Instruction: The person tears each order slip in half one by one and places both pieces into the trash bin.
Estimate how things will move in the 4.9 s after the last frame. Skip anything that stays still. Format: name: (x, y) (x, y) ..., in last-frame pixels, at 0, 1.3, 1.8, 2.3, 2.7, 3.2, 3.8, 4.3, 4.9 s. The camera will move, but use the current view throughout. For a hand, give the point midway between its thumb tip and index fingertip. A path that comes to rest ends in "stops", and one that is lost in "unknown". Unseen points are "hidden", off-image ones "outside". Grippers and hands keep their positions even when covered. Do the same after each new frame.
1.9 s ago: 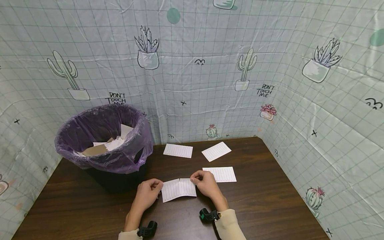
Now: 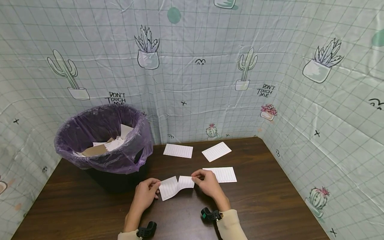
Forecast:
white lined order slip: (175, 187) (172, 186) (171, 185) (170, 185) (169, 184) (169, 186) (170, 188) (170, 189) (167, 190)
half of a white lined slip: hidden hidden hidden hidden hidden (196, 178) (194, 179) (191, 182) (189, 184)
right hand: (193, 176) (196, 175) (197, 175) (198, 175) (199, 173) (204, 170) (202, 170) (198, 172) (196, 174)

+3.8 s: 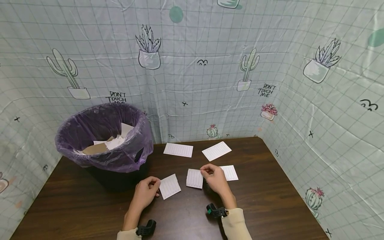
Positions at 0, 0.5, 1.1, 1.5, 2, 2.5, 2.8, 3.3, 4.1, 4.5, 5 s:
white lined order slip: (170, 187) (170, 188) (167, 189) (165, 188) (162, 183) (157, 175) (152, 171) (132, 156) (110, 147) (103, 145) (96, 142)
half of a white lined slip: (194, 179) (191, 181) (189, 183) (190, 180) (189, 173) (182, 163) (178, 157) (164, 151) (153, 142) (150, 137) (142, 130)
left hand: (163, 181) (164, 181) (161, 183) (159, 182) (155, 176) (150, 169) (143, 166) (119, 152) (93, 145) (88, 143) (79, 138)
right hand: (202, 170) (198, 171) (197, 173) (197, 171) (195, 164) (190, 153) (185, 148) (172, 141) (162, 131) (160, 126) (152, 119)

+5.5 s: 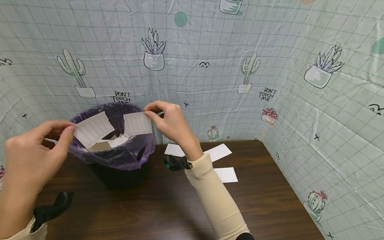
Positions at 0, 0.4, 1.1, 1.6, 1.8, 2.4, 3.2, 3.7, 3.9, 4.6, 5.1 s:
white lined order slip: (94, 129) (89, 131) (91, 132) (89, 132) (86, 127) hidden hidden hidden hidden hidden hidden
half of a white lined slip: (138, 123) (132, 122) (130, 124) (129, 124) (126, 114) (126, 127) hidden hidden hidden hidden hidden
white lined order slip: (178, 151) (178, 151) (178, 151) (178, 151) (178, 151) (178, 151) (178, 151) (178, 151) (178, 151) (178, 150) (179, 161)
left hand: (76, 126) (72, 126) (74, 131) (72, 129) (69, 127) (81, 130) (115, 136) (139, 148) (154, 161) (169, 179) (169, 179)
right hand: (147, 113) (142, 112) (140, 115) (139, 114) (139, 110) (136, 116) (171, 124) (183, 137) (184, 147) (186, 156) (190, 163)

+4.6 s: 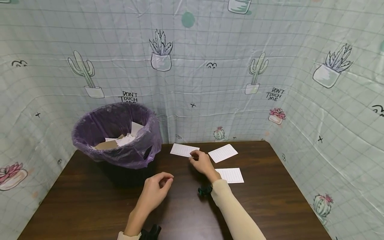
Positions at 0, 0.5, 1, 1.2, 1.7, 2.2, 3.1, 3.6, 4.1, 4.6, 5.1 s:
white lined order slip: (185, 151) (186, 162) (186, 162) (184, 163) (187, 169) (186, 177) (188, 189) (186, 193) (185, 194) stops
left hand: (175, 178) (175, 178) (177, 177) (178, 177) (180, 176) (179, 177) (185, 179) (187, 182) (187, 183) (186, 184) (184, 184)
right hand: (191, 156) (195, 163) (193, 155) (192, 158) (193, 166) (192, 170) (192, 182) (190, 183) stops

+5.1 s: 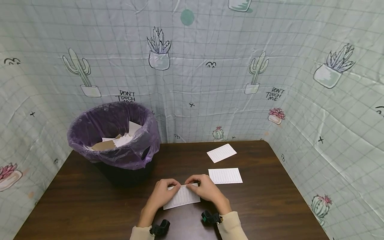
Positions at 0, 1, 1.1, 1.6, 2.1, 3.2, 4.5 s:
white lined order slip: (181, 196) (184, 191) (184, 191) (183, 191) (181, 189) (179, 188) (175, 186)
left hand: (182, 184) (171, 183) (171, 183) (169, 183) (168, 183) (167, 182) (166, 181)
right hand: (187, 184) (198, 179) (198, 180) (197, 180) (198, 179) (199, 179) (202, 178)

